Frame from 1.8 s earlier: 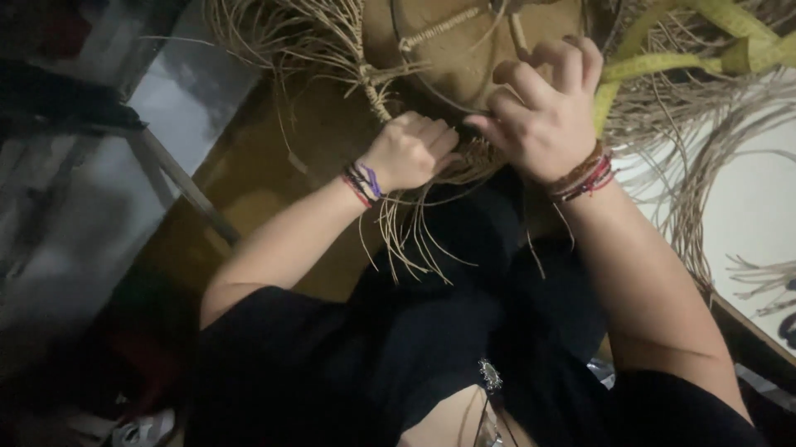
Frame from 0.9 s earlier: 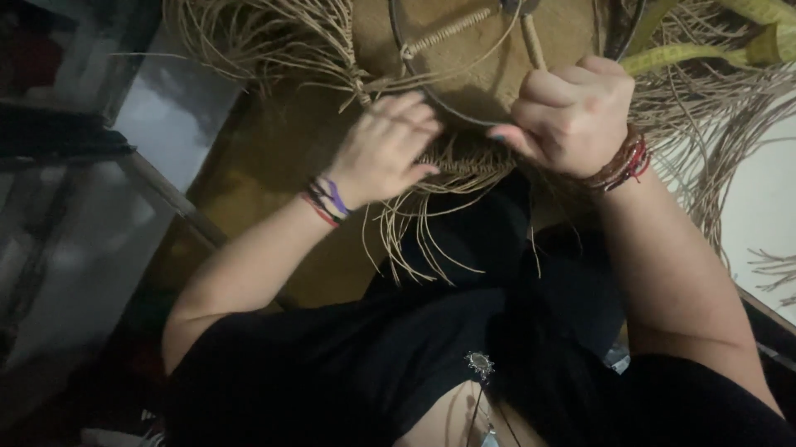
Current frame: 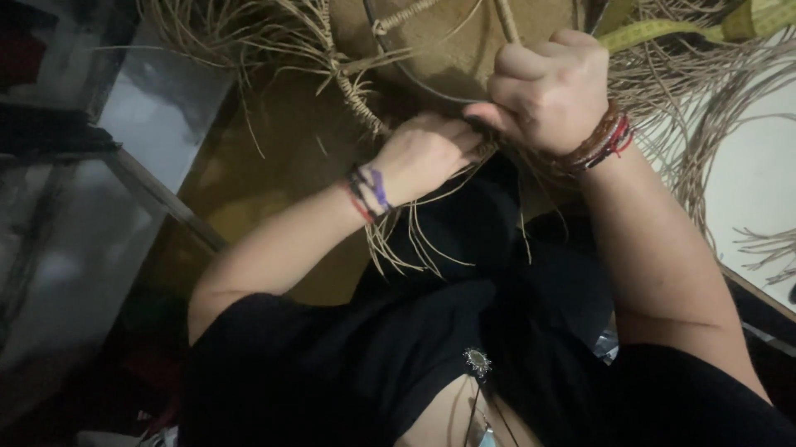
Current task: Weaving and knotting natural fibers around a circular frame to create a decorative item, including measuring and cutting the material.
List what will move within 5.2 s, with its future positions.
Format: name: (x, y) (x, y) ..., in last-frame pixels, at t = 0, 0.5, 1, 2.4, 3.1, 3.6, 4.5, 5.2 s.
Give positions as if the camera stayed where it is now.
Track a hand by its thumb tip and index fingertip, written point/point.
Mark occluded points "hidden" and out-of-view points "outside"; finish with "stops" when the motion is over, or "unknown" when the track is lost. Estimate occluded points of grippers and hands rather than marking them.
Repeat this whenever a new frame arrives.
left hand: (478, 153)/(472, 145) (465, 165)/(450, 148) (499, 151)/(492, 151) (391, 187)/(418, 179) (478, 160)/(465, 159) (473, 145)/(471, 149) (398, 191)/(364, 158) (464, 175)/(444, 141)

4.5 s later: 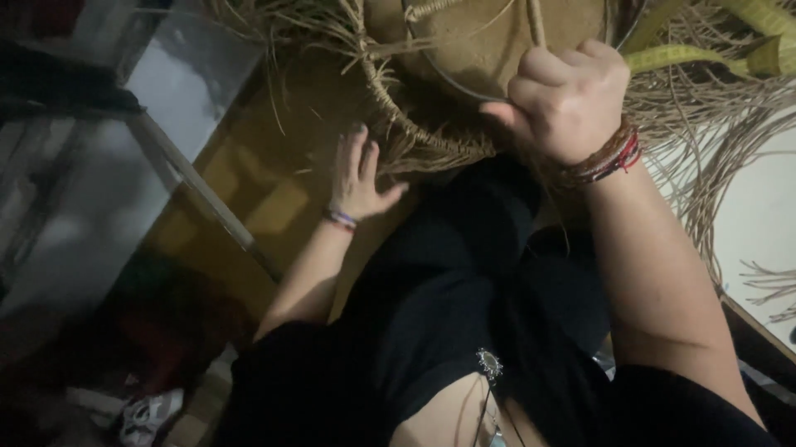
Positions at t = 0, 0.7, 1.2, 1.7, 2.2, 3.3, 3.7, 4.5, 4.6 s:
circular wire frame with knotted fiber fringe: (485, 52) (483, 46) (479, 43) (479, 36) outside stops
single tan fiber strand: hidden hidden hidden hidden hidden hidden (755, 372) (579, 287) (575, 287)
left hand: (407, 181)/(378, 142) (474, 169)/(458, 133) (496, 156)/(481, 143) (494, 150)/(492, 134) (609, 214)/(626, 194) (771, 247)/(786, 248) outside (503, 112)/(515, 132) (528, 145)/(543, 153)
right hand: (482, 107)/(534, 105) (484, 108)/(526, 100) (485, 106)/(523, 92) (486, 109)/(526, 96) (642, 208)/(639, 177) (711, 193)/(744, 174) outside (729, 349)/(695, 339) (704, 348)/(675, 341)

